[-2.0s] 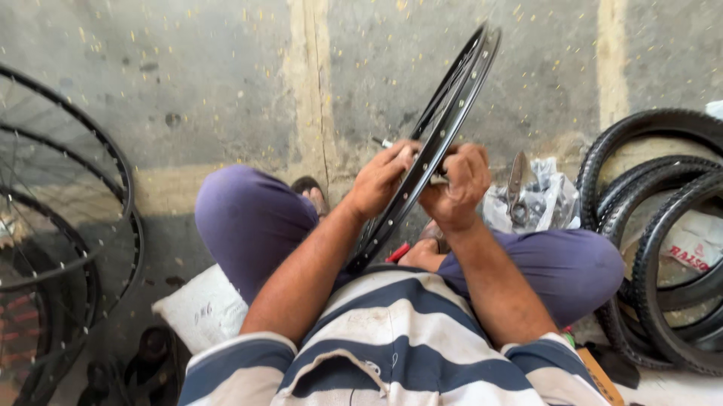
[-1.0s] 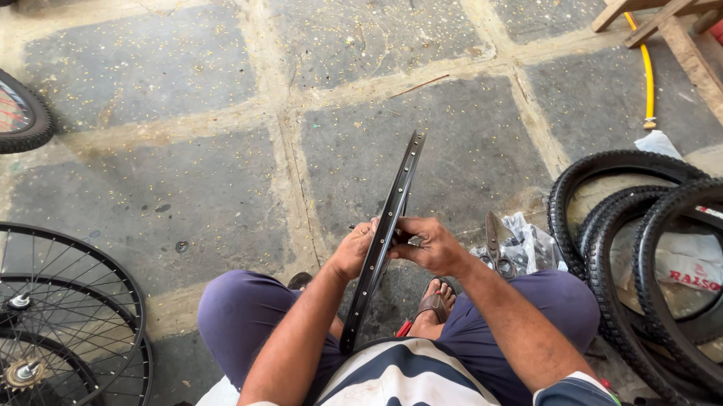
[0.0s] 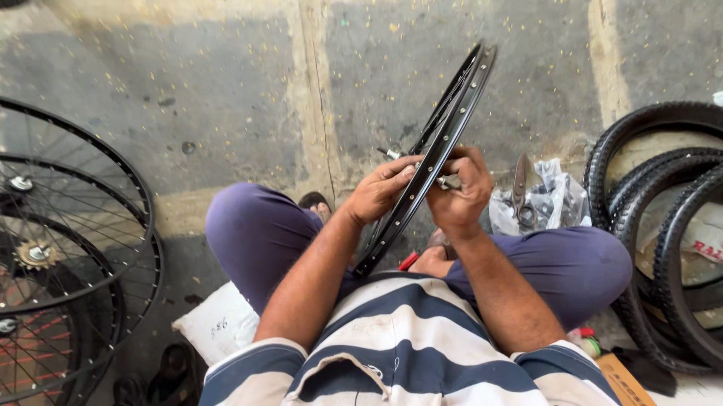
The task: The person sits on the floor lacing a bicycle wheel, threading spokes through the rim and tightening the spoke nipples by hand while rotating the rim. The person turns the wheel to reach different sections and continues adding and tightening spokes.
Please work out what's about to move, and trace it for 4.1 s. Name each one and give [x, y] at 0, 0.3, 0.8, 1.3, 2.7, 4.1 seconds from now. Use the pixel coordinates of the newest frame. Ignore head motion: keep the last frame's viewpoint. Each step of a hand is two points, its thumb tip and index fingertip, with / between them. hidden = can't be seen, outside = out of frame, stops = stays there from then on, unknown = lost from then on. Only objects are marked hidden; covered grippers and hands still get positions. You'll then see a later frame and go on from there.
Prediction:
black spoked bicycle wheel without tire: [425, 164] [430, 167] [430, 166] [427, 162] [405, 160] [407, 159]
left hand: [413, 170]/[433, 160] [420, 176]/[442, 167] [428, 167]/[447, 172] [394, 154]/[433, 151] [422, 186]/[394, 130] [420, 196]/[395, 138]
right hand: [421, 169]/[440, 167] [441, 189]/[442, 169] [431, 192]/[427, 154] [405, 165]/[441, 172] [400, 162]/[412, 153] [406, 178]/[404, 158]

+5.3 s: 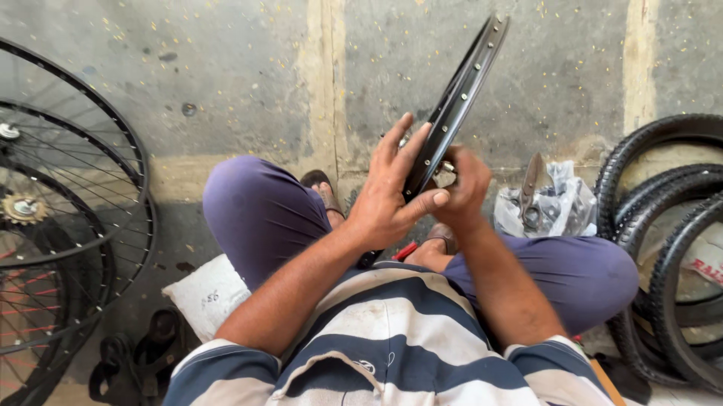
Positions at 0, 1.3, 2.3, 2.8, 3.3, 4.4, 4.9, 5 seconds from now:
black spoked bicycle wheel without tire: [433, 147] [418, 147] [431, 149] [434, 150] stops
left hand: [444, 198]/[422, 127] [431, 171]/[409, 107] [444, 206]/[399, 122] [444, 206]/[400, 125] [447, 210]/[406, 127] [405, 241]/[406, 201] stops
right hand: [417, 169]/[431, 150] [408, 147]/[427, 144] [432, 167]/[432, 154] [419, 166]/[448, 162] [444, 170]/[430, 149] [447, 160]/[439, 145] [425, 158]/[446, 146] [419, 155]/[451, 161]

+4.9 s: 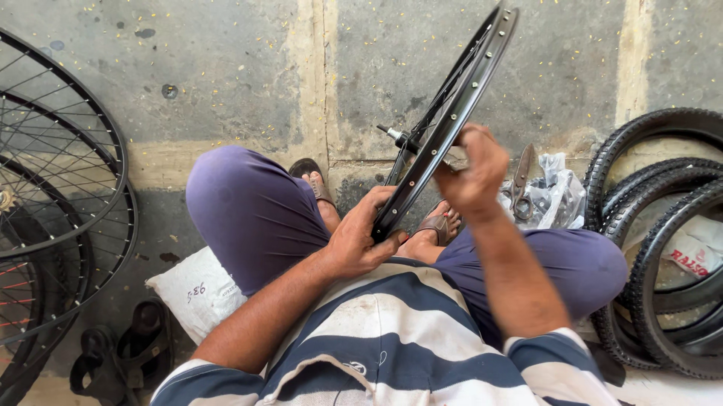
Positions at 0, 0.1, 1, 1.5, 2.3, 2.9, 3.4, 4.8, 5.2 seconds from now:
black spoked bicycle wheel without tire: [435, 143] [436, 143] [440, 146] [438, 145] [420, 132] [406, 154] [413, 153] [430, 142] [431, 141]
left hand: [402, 236]/[403, 196] [403, 236]/[403, 195] [405, 239]/[407, 199] [404, 243]/[400, 196] [406, 193]/[394, 129] [424, 195]/[403, 127] [396, 151]/[403, 123] [434, 134]/[453, 125] [425, 133]/[448, 130]
right hand: [422, 149]/[444, 137] [415, 146]/[449, 153] [446, 166]/[435, 135] [432, 155]/[442, 142] [423, 157]/[430, 140] [439, 131]/[440, 110] [406, 127]/[450, 126] [437, 152]/[441, 122] [430, 138]/[460, 139]

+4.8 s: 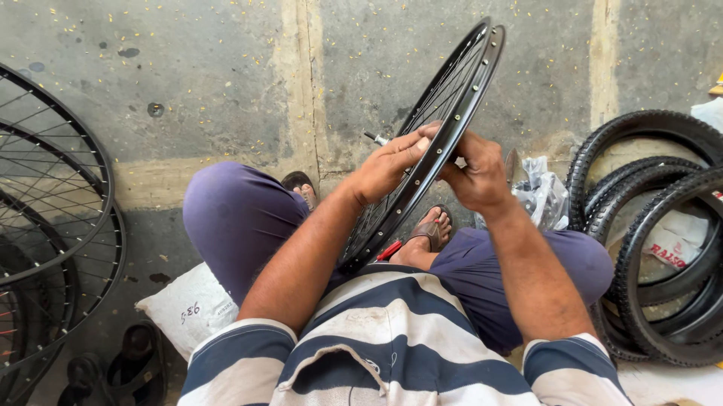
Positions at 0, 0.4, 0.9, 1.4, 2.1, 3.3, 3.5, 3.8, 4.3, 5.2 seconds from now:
black spoked bicycle wheel without tire: [419, 152] [420, 151] [420, 151] [419, 148] [417, 147] [417, 145] [412, 143] [403, 149] [405, 149] [409, 148]
left hand: [423, 144]/[440, 135] [414, 144]/[436, 140] [400, 129]/[447, 134] [403, 145]/[428, 143] [409, 149]/[429, 130] [398, 209]/[402, 128] [395, 206]/[392, 128] [384, 132]/[407, 121] [428, 157]/[439, 138] [400, 136]/[418, 138]
right hand: [427, 162]/[430, 133] [420, 148]/[449, 149] [438, 170]/[429, 138] [404, 144]/[440, 157] [416, 163]/[418, 131] [430, 141]/[415, 133] [411, 160]/[411, 128] [401, 141]/[422, 134] [419, 156]/[415, 119] [407, 146]/[432, 154]

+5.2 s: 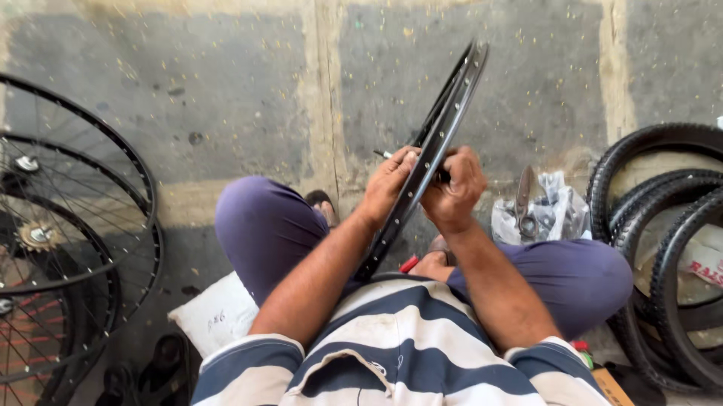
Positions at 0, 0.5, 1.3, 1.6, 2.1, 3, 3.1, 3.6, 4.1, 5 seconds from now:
left hand: [411, 155]/[429, 156] [430, 159]/[452, 179] [424, 169]/[444, 167] [418, 174]/[434, 163] [395, 153]/[416, 147] [432, 214]/[400, 139] [431, 216]/[403, 142] [421, 222]/[418, 152] [403, 248]/[406, 198] [404, 251]/[406, 199]
right hand: [417, 162]/[441, 169] [437, 183]/[427, 152] [437, 188]/[430, 148] [422, 179]/[436, 161] [433, 172]/[444, 164] [424, 177]/[426, 151] [423, 170]/[433, 150] [443, 169]/[439, 159] [442, 171]/[452, 153] [435, 167]/[431, 137]

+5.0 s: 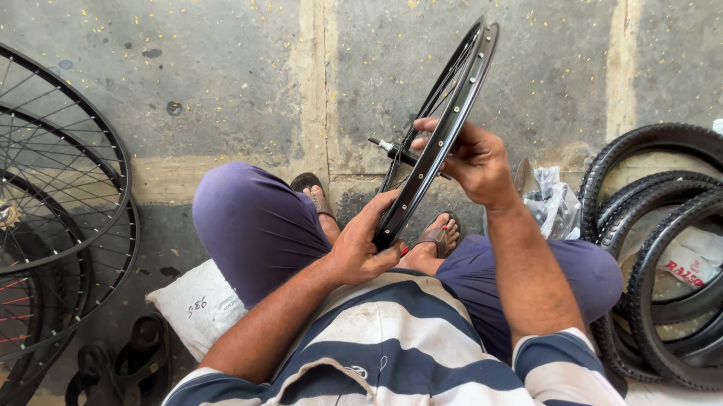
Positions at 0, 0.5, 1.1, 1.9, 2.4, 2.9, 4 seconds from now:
right hand: [435, 159]/[433, 125] [423, 145]/[443, 142] [445, 152]/[435, 119] [451, 146]/[438, 125] [445, 155]/[433, 125] [431, 148]/[449, 142] [416, 143]/[454, 153]

